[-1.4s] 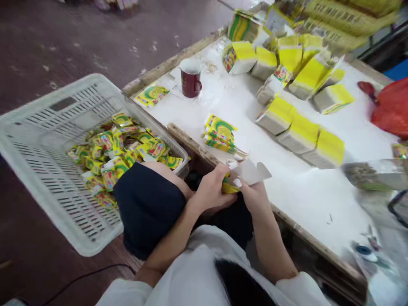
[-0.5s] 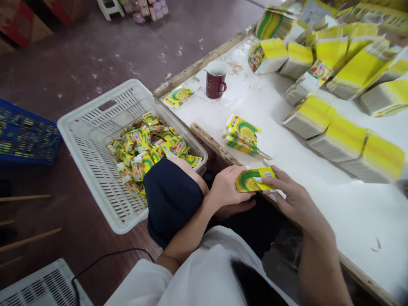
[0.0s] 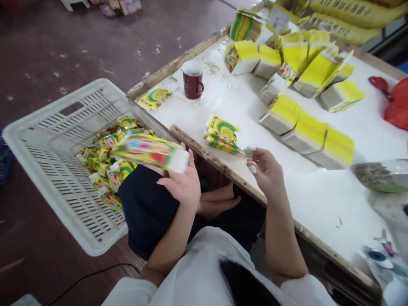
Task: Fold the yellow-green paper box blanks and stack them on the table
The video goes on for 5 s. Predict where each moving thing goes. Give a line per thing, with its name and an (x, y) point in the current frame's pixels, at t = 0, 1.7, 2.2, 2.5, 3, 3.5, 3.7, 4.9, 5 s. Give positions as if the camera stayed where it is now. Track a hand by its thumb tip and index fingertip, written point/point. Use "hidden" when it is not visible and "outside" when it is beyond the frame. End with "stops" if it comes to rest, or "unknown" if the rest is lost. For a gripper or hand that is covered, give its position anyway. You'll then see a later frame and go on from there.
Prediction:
yellow-green paper box: (223, 131) hidden (229, 182) (230, 184) (233, 180) (232, 180) (178, 159) hidden hidden
yellow-green paper box: hidden (223, 130) (223, 130) (223, 130) (223, 130) (223, 130) (223, 130) (197, 169) (210, 168)
left hand: (169, 179)/(178, 150) (214, 182)/(207, 158) (243, 197)/(230, 164) (241, 196)/(232, 171) (235, 191)/(228, 167) (237, 191)/(228, 168) (185, 184)/(187, 154) (186, 174)/(209, 166) (207, 169)/(213, 164)

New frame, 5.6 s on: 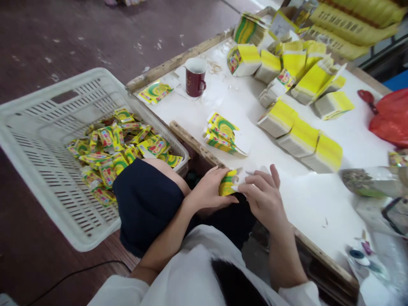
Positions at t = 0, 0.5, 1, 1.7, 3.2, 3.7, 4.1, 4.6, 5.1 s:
yellow-green paper box: (229, 182) (229, 180) (232, 171) (232, 173) (76, 143) stops
yellow-green paper box: (222, 127) (222, 127) (222, 127) (222, 127) (220, 128) (191, 165) (192, 166) (226, 177) (221, 181)
left hand: (241, 204)/(234, 170) (231, 189)/(229, 168) (226, 181)/(224, 163) (230, 184)/(225, 164) (199, 157)/(195, 150) (183, 165)/(195, 157) (181, 161)/(194, 160) (231, 192)/(218, 158) (220, 186)/(220, 163)
right hand: (247, 188)/(238, 190) (234, 174)/(226, 163) (241, 175)/(239, 157) (240, 182)/(233, 175) (228, 142)/(231, 138) (212, 182)/(211, 171) (206, 187)/(204, 172) (241, 181)/(234, 186) (224, 170)/(220, 156)

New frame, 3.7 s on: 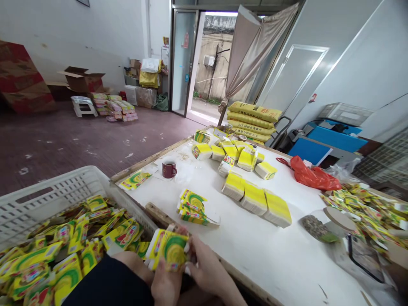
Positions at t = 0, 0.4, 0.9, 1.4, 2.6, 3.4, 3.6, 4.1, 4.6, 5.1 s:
yellow-green paper box: (168, 249) (169, 250) (203, 255) (201, 264) (203, 255) hidden hidden hidden hidden hidden
yellow-green paper box: (193, 201) (193, 201) (193, 201) (193, 201) (193, 201) (196, 202) (195, 203) (166, 254) (190, 247) (201, 258)
left hand: (159, 251)/(172, 238) (157, 246)/(171, 242) (209, 276)/(194, 234) (202, 272)/(197, 239) (205, 266)/(199, 241) (186, 237)/(183, 233) (189, 240)/(187, 235) (149, 253)/(167, 243) (184, 243)/(184, 240) (213, 277)/(205, 242)
right hand: (192, 268)/(189, 252) (185, 279)/(182, 256) (217, 256)/(212, 266) (199, 247)/(197, 231) (210, 267)/(207, 231) (203, 214)/(206, 210) (204, 214)/(208, 208) (173, 288)/(182, 271) (211, 253)/(208, 252) (216, 261)/(208, 240)

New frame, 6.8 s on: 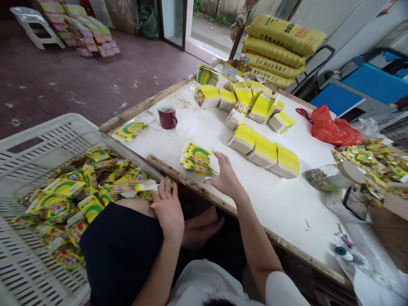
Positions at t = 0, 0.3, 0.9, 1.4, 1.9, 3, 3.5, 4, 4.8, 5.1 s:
yellow-green paper box: (131, 186) (118, 184) (118, 184) (118, 184) (118, 184) (118, 184) (118, 184) (118, 184) hidden hidden
yellow-green paper box: (197, 155) (195, 160) (198, 159) (172, 202) (196, 197) (207, 206) (206, 200) (207, 195) (74, 213) (74, 213)
yellow-green paper box: hidden hidden hidden (199, 160) (199, 160) (199, 160) (199, 160) (199, 160) (200, 163) (168, 207)
left hand: (151, 202)/(162, 185) (173, 189)/(165, 182) (181, 189)/(177, 184) (163, 203)/(180, 191) (189, 194)/(187, 189) (211, 213)/(207, 195) (211, 207)/(201, 192) (211, 205)/(197, 188) (181, 195)/(181, 181) (161, 205)/(175, 197)
right hand: (201, 179)/(212, 151) (198, 174)/(196, 153) (206, 170)/(209, 164) (192, 215)/(194, 205) (212, 200)/(206, 198) (206, 202)/(202, 184) (216, 203)/(208, 187) (211, 205)/(211, 182) (208, 180)/(212, 173) (182, 229)/(189, 211)

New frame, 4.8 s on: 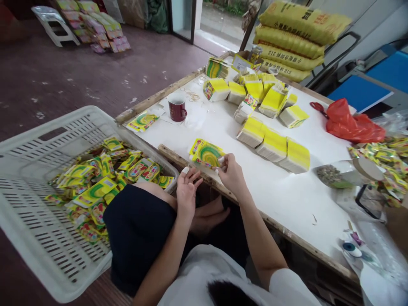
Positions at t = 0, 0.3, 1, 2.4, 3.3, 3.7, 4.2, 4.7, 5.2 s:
yellow-green paper box: (207, 153) (177, 190) (214, 189) (218, 191) (127, 155) stops
yellow-green paper box: hidden (206, 150) (206, 150) (206, 150) (207, 148) (183, 189) (190, 183) (182, 193) (213, 181)
left hand: (189, 181)/(188, 170) (171, 188)/(184, 183) (223, 203)/(210, 176) (221, 199)/(210, 181) (198, 178)/(196, 174) (173, 187)/(190, 177) (184, 180)/(196, 175) (169, 188)/(187, 185) (185, 187)/(190, 171)
right hand: (214, 169)/(219, 163) (189, 212)/(196, 196) (227, 191)/(218, 195) (224, 197)/(219, 189) (216, 160)/(220, 156) (199, 200)/(204, 195) (201, 199)/(204, 194) (189, 211)/(193, 193) (231, 182)/(221, 183)

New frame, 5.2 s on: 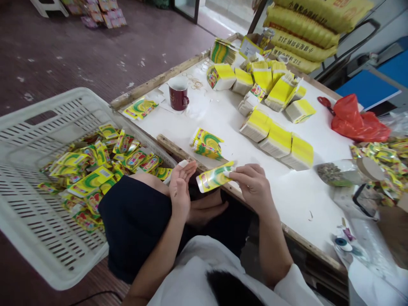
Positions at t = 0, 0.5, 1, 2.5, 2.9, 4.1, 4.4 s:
yellow-green paper box: (215, 177) (216, 188) (214, 183) (88, 185) stops
yellow-green paper box: (208, 142) (208, 142) (208, 142) (208, 143) (207, 141) (195, 179) (214, 173)
left hand: (186, 181)/(191, 165) (220, 197)/(212, 173) (217, 194)/(208, 171) (189, 170)/(185, 165) (198, 173)/(194, 169) (193, 181)/(196, 174) (192, 177)/(191, 168)
right hand: (233, 178)/(223, 179) (223, 181)/(222, 165) (216, 187)/(211, 172) (215, 154)/(218, 151) (215, 154)/(221, 148) (206, 191)/(206, 185) (238, 177)/(231, 177)

